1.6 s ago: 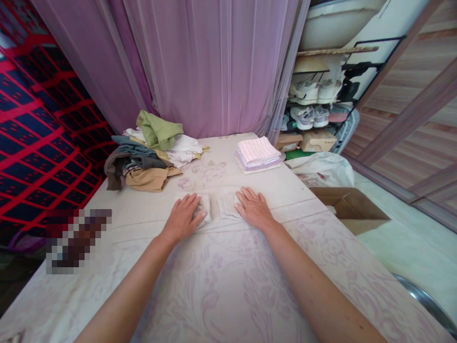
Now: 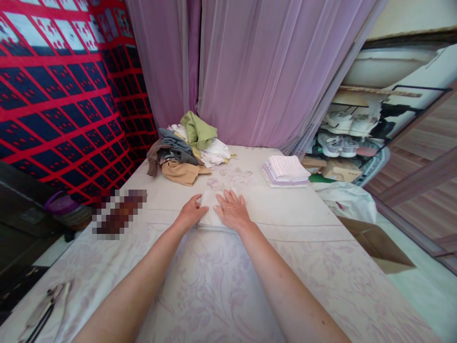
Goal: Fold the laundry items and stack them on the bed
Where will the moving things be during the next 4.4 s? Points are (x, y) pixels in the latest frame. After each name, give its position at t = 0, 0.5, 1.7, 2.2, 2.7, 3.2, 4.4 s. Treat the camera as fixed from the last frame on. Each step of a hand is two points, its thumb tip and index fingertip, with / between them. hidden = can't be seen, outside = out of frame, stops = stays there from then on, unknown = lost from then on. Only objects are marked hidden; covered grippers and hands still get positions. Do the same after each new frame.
white garment: (216, 210) (222, 208) (301, 141) (291, 157) (291, 158) (296, 156) (295, 161)
left hand: (208, 207)/(203, 196) (209, 203)/(205, 206) (290, 139)/(281, 136) (284, 153)/(276, 151) (283, 157)/(280, 151) (288, 153)/(284, 145) (299, 162)/(294, 157)
right hand: (216, 205)/(217, 194) (239, 199)/(238, 192) (288, 209)/(280, 205) stops

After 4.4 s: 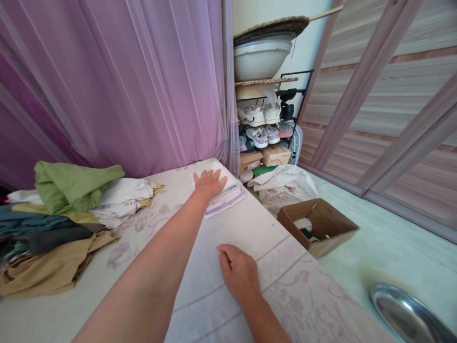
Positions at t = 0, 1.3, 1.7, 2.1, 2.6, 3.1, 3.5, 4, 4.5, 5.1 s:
left hand: (226, 178)/(221, 171) (114, 312)/(124, 297) (114, 308)/(127, 295) (124, 323)/(137, 301) outside outside outside outside (75, 256)/(76, 240) (90, 216)/(91, 202)
right hand: (225, 252)/(216, 247) (223, 236)/(217, 233) (218, 244)/(213, 240) (211, 294)/(209, 270) (215, 313)/(215, 286) (218, 312)/(217, 286) (213, 306)/(210, 284) (185, 286)/(179, 278) (186, 283)/(180, 277) (182, 283)/(177, 280)

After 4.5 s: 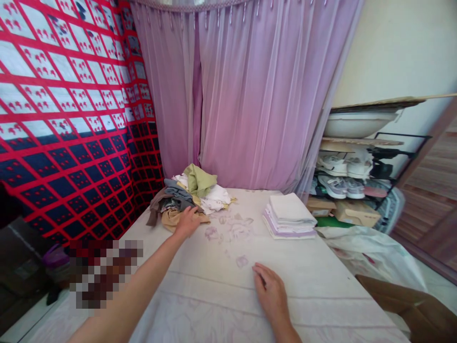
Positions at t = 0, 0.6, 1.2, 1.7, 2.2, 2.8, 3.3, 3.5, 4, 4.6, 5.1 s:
green shorts: (201, 180) (201, 180) (240, 234) (236, 247) (231, 278) (226, 266) (229, 275) (227, 275) (224, 280) (218, 279) (209, 252)
left hand: (199, 218)/(198, 209) (207, 199)/(207, 191) (232, 247)/(236, 242) (233, 255)/(225, 255) (213, 250)/(211, 252) (203, 218)/(203, 221) (187, 238)/(186, 240) (187, 246)/(189, 241) (177, 247)/(179, 242) (175, 248)/(182, 241) (164, 245)/(169, 234)
right hand: (258, 275)/(251, 270) (257, 272)/(250, 269) (271, 267)/(270, 259) (253, 271)/(262, 251) (270, 269)/(265, 260) (268, 263)/(266, 261) (274, 264)/(274, 257) (267, 266)/(270, 255) (280, 260)/(283, 255) (227, 238)/(230, 242) (226, 202)/(226, 201)

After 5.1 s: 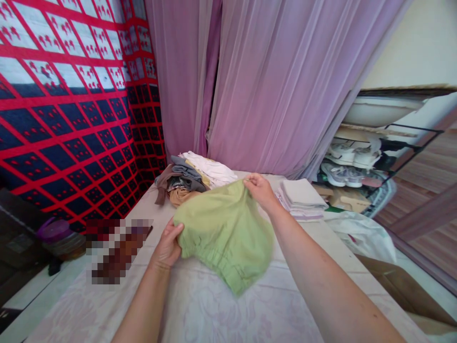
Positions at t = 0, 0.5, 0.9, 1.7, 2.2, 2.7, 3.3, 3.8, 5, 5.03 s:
green shorts: (225, 232) (224, 231) (225, 245) (239, 277) (243, 264) (246, 266) stops
left hand: (184, 225)/(186, 214) (229, 276)/(233, 269) (193, 232)/(190, 226) (206, 246)/(204, 242) (208, 232)/(203, 220) (214, 240)/(209, 229) (217, 261)/(216, 239) (219, 250)/(211, 242) (228, 242)/(223, 233) (227, 240)/(221, 232)
right hand: (245, 183)/(243, 182) (279, 220)/(280, 218) (257, 259)/(255, 248) (285, 272)/(281, 273) (279, 231)/(278, 228) (283, 247)/(283, 236) (297, 252)/(297, 242) (295, 252)/(295, 241) (287, 249)/(278, 237) (288, 250)/(278, 237)

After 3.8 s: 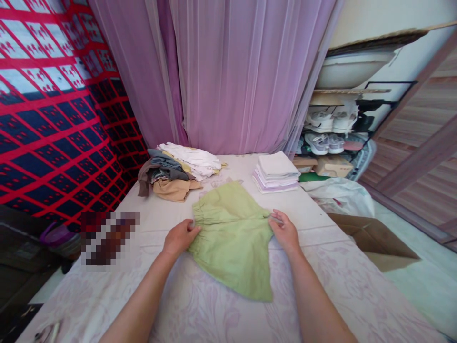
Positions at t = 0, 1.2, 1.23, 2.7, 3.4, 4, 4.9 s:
green shorts: (233, 237) (232, 238) (232, 238) (219, 226) (223, 230) (221, 231) (218, 223)
left hand: (199, 227)/(194, 222) (206, 219)/(203, 213) (205, 218)/(202, 212) (178, 250)/(186, 245) (197, 217)/(197, 217) (195, 213)/(192, 213) (185, 207)/(187, 208)
right hand: (268, 219)/(271, 210) (262, 218)/(254, 209) (262, 218)/(254, 209) (260, 239)/(249, 241) (233, 199)/(231, 199) (230, 197)/(230, 196) (251, 190)/(249, 183)

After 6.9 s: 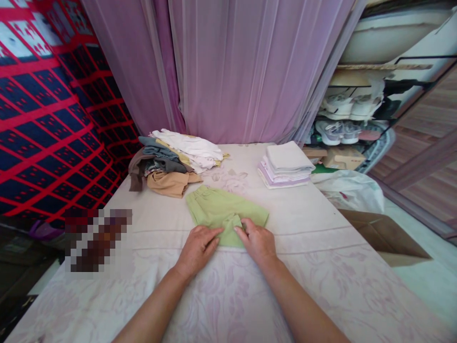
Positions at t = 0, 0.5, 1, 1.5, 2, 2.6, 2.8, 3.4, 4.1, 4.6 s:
green shorts: (226, 213) (227, 213) (226, 214) (227, 215) (228, 215) (226, 212) (227, 211) (233, 232) (217, 224) (223, 227)
left hand: (218, 240)/(224, 232) (220, 244)/(224, 244) (221, 246)/(225, 241) (223, 250)/(226, 241) (238, 251)/(237, 229) (240, 247)/(234, 224) (233, 241)/(235, 225) (223, 259)/(226, 263) (204, 226)/(205, 219) (207, 241)/(200, 223)
right hand: (238, 228)/(241, 225) (242, 229)/(241, 222) (243, 231)/(240, 222) (242, 232)/(239, 224) (268, 225)/(259, 216) (252, 241)/(244, 231) (249, 236)/(245, 235) (269, 232)/(261, 228) (228, 201)/(225, 193) (242, 210)/(244, 198)

